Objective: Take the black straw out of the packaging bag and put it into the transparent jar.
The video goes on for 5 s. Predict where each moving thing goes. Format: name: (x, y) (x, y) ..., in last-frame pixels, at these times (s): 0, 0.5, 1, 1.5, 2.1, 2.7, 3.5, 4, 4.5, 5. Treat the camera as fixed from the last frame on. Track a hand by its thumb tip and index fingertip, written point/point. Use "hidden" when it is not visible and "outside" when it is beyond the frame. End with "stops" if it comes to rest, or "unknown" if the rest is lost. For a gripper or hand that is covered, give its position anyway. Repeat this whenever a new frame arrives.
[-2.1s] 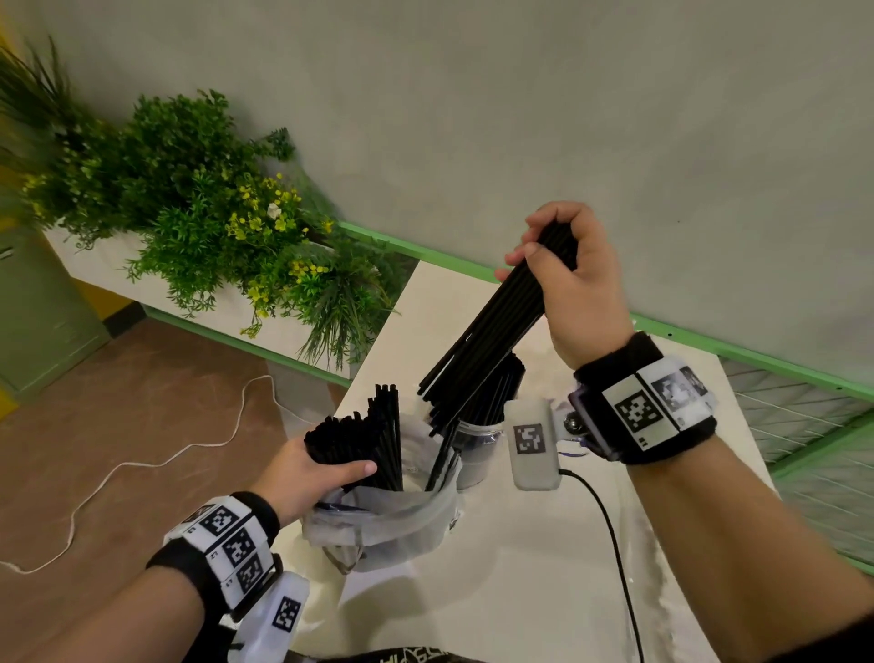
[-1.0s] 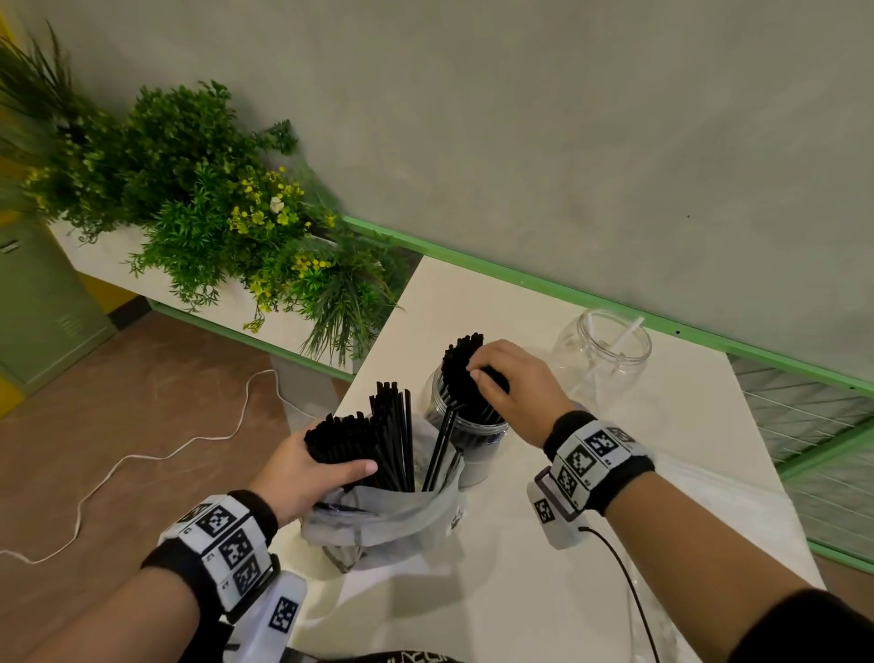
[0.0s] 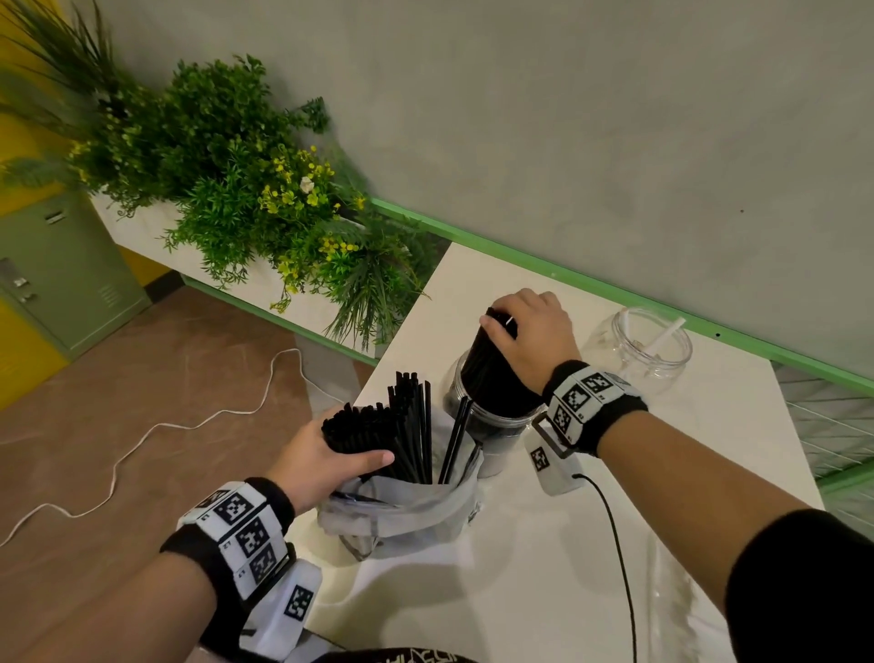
bundle of black straws: hidden hidden hidden (408, 434) (440, 439) (437, 448) (467, 427) (476, 419) (521, 378) (577, 342)
bundle of black straws: (361, 436) (363, 436) (364, 440) (352, 450) (370, 441) (374, 445) (380, 435) (381, 436) (379, 423) (378, 421)
translucent plastic packaging bag: (402, 506) (403, 505) (404, 508) (389, 520) (397, 511) (400, 519) (420, 510) (421, 513) (417, 499) (417, 492)
left hand: (394, 462)/(377, 430) (390, 457)/(376, 437) (394, 463)/(378, 435) (386, 478)/(378, 444) (398, 464)/(397, 427) (405, 462)/(401, 436) (415, 448)/(403, 428) (413, 447)/(405, 427) (406, 431)/(399, 420) (403, 428)/(393, 417)
right hand: (487, 318)/(495, 310) (501, 385)/(508, 326) (477, 345)/(489, 310) (389, 492)/(421, 382) (409, 460)/(419, 432) (403, 464)/(415, 445) (471, 387)/(475, 347) (480, 363)/(487, 337) (565, 305)/(585, 280) (657, 275)/(696, 251)

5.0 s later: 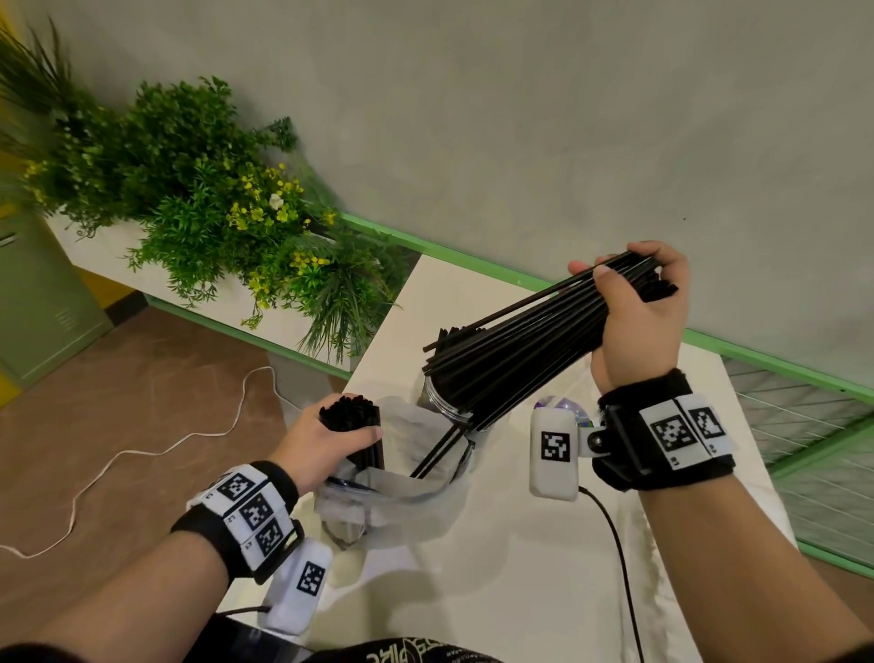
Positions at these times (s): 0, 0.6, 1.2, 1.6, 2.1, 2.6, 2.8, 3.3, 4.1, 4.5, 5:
bundle of black straws: (535, 339) (516, 329) (493, 341) (487, 366) (488, 366) (477, 362) hidden hidden hidden hidden hidden
right hand: (601, 275)/(631, 253) (556, 259)/(575, 232) (501, 289)/(509, 265) (484, 327)/(488, 317) (520, 331)/(513, 318) (480, 336)/(485, 296) (461, 317)/(464, 265) (465, 346)/(454, 312) (510, 366)/(500, 344) (471, 376)/(472, 329) (454, 350)/(447, 318)

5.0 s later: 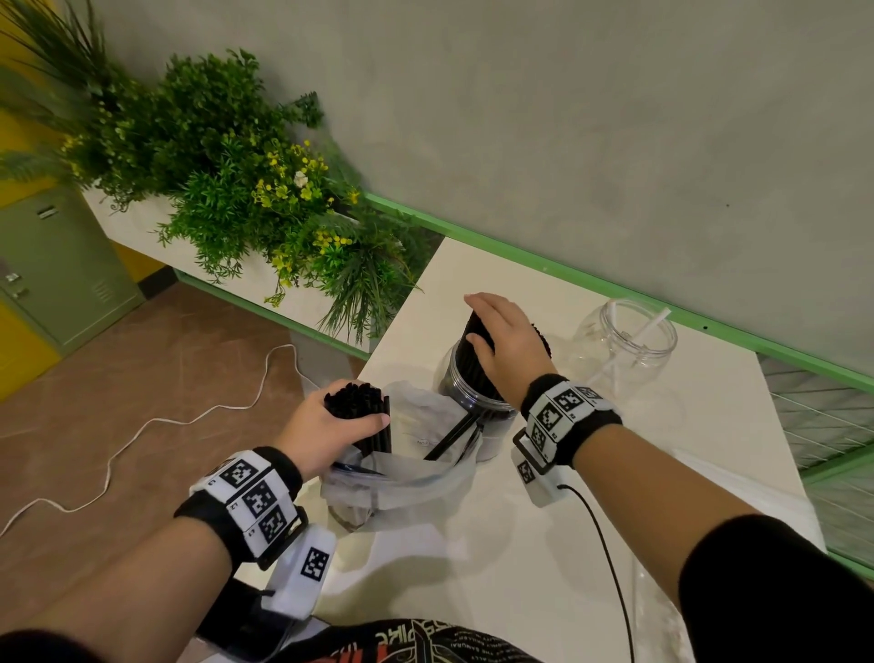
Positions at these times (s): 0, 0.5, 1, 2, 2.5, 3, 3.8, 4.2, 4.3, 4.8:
bundle of black straws: (359, 413) (361, 411) (361, 412) (360, 410) (360, 411) (355, 418) (384, 425) (389, 430) (388, 432) (419, 425)
translucent plastic packaging bag: (400, 474) (401, 473) (403, 471) (401, 467) (398, 472) (395, 478) (396, 493) (400, 504) (394, 505) (402, 499)
left hand: (388, 419)/(375, 403) (390, 416)/(379, 400) (391, 417)/(378, 400) (387, 415)/(379, 403) (393, 417)/(375, 401) (384, 425)/(373, 409) (410, 441)/(401, 395) (403, 460)/(406, 407) (380, 468)/(399, 420) (386, 442)/(410, 399)
right hand: (475, 335)/(468, 301) (484, 359)/(474, 314) (460, 347)/(471, 323) (478, 320)/(476, 310) (462, 451)/(459, 425) (467, 456)/(447, 448) (415, 416)/(422, 377) (391, 457)/(408, 395) (386, 471)/(409, 395) (385, 436)/(404, 412)

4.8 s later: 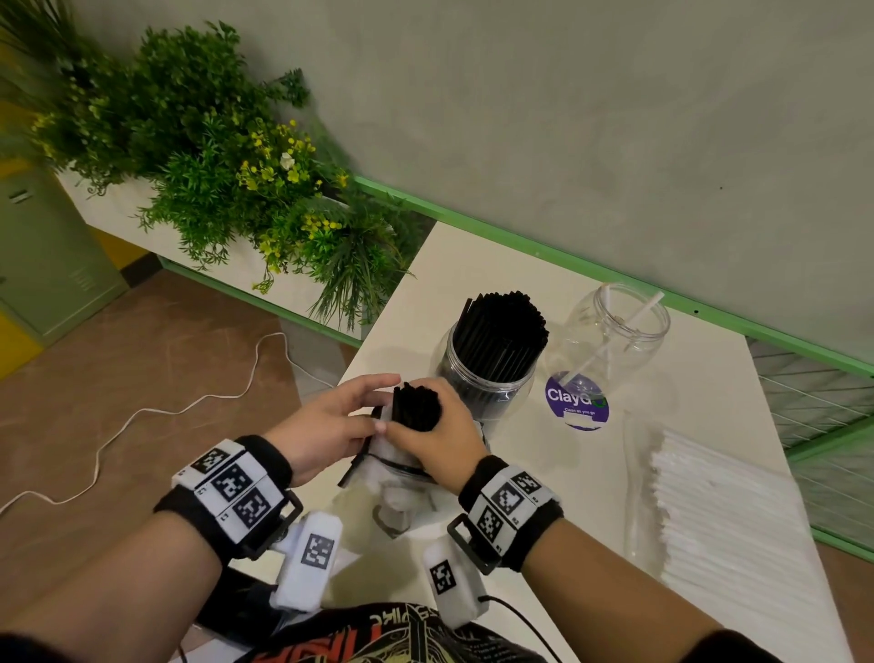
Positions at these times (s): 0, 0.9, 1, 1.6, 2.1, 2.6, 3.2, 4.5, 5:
bundle of black straws: (414, 411) (438, 426) (441, 430) (466, 431) (493, 439) (498, 438) (499, 447) (556, 289) (546, 292)
translucent plastic packaging bag: (397, 485) (404, 479) (409, 480) (419, 473) (446, 501) (449, 506) (438, 515) (437, 488) (437, 488)
left hand: (380, 428)/(404, 385) (392, 427)/(411, 392) (405, 427)/(421, 394) (381, 425)/(407, 407) (464, 465)/(470, 412) (431, 469)/(456, 438) (401, 506)/(403, 465) (434, 385)/(462, 346) (471, 327)/(479, 288)
right hand: (379, 422)/(398, 398) (432, 396)/(424, 374) (426, 401)/(418, 394) (460, 402)/(489, 364) (471, 411)/(494, 391) (476, 427)/(490, 414) (467, 464)/(478, 455) (511, 296)/(518, 294) (505, 304)/(511, 302)

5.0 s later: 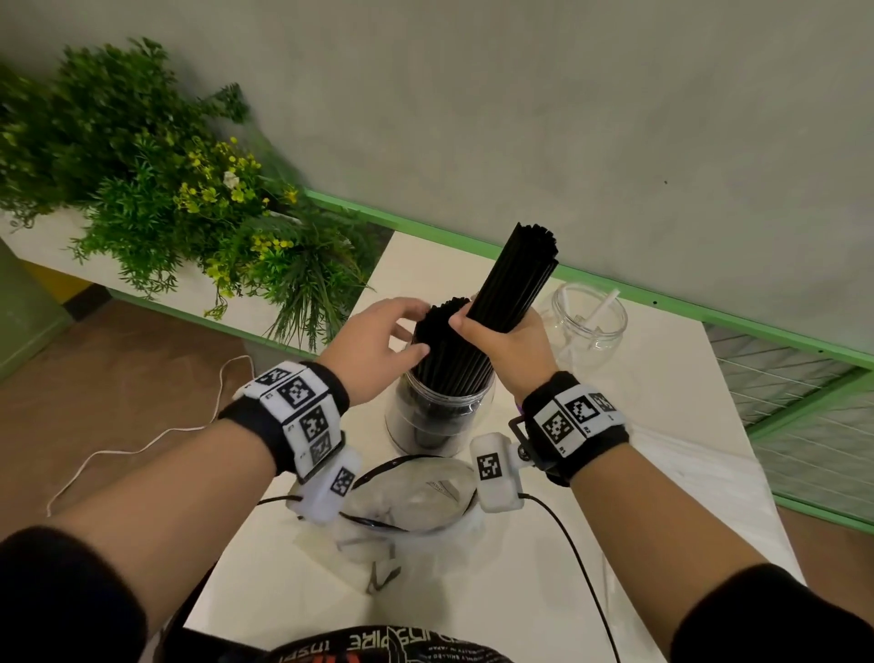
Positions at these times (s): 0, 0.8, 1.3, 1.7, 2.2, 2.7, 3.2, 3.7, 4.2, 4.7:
bundle of black straws: (497, 303) (486, 313) (483, 317) (495, 317) (507, 314) (503, 317) (502, 324) (500, 329) (498, 336) hidden
left hand: (424, 345)/(430, 304) (457, 342)/(446, 321) (456, 323)/(466, 275) (451, 335)/(464, 272) (469, 305)/(488, 285) (487, 331)/(483, 257) (463, 323)/(477, 303) (499, 281)/(519, 238) (471, 338)/(483, 297) (441, 379)/(424, 304)
right hand: (457, 319)/(464, 316) (457, 317)/(468, 300) (471, 334)/(475, 314) (483, 323)/(486, 315) (491, 319)/(498, 306) (493, 316)/(503, 293) (497, 315)/(507, 290) (482, 331)/(501, 305) (495, 327)/(539, 241) (475, 340)/(460, 300)

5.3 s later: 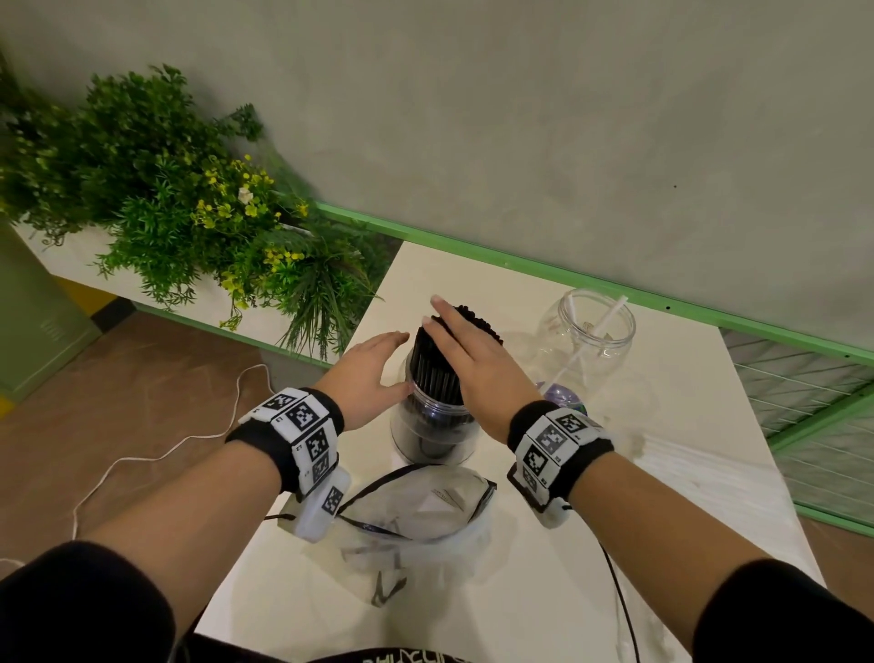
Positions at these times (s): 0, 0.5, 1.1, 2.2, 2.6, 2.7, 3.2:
left hand: (414, 379)/(407, 328) (422, 384)/(410, 325) (449, 385)/(457, 324) (398, 412)/(374, 347) unknown
right hand: (462, 372)/(430, 318) (424, 356)/(446, 298) (456, 396)/(476, 323) (422, 385)/(430, 308) unknown

